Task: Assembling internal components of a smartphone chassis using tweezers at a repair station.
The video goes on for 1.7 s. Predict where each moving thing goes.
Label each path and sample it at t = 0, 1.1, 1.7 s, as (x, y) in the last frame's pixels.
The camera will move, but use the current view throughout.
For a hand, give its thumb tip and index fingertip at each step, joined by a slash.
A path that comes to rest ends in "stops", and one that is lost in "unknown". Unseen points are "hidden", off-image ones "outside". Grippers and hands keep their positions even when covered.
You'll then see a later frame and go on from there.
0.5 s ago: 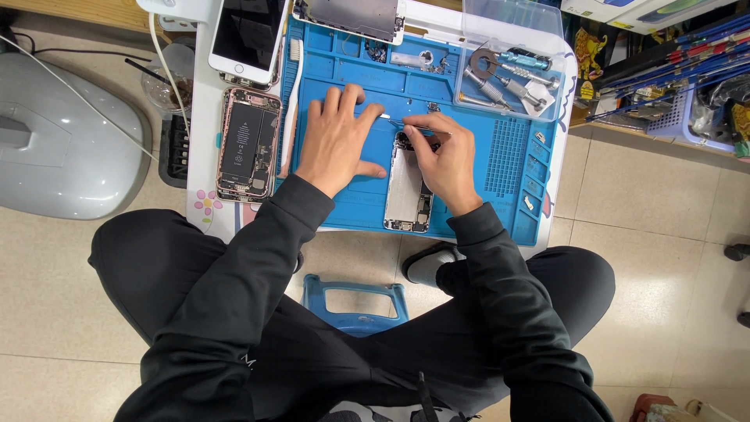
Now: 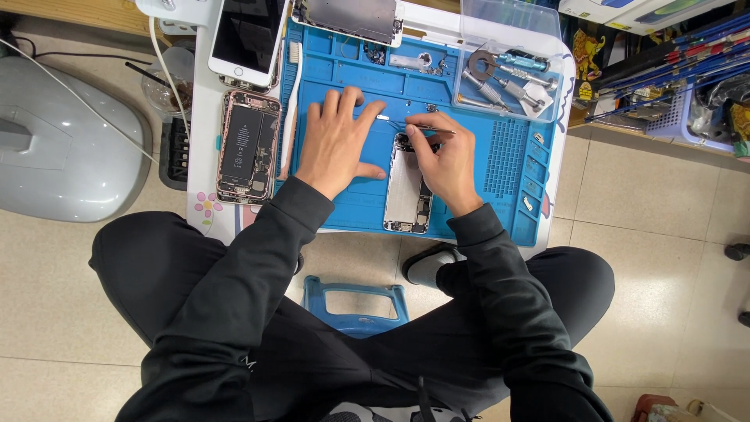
metal tweezers: (422, 131) (489, 166) (477, 149)
left hand: (381, 178)/(378, 109) (380, 173)/(384, 123) (410, 216)/(404, 156)
right hand: (413, 126)/(406, 119) (468, 169)/(480, 139) (473, 163)/(471, 153)

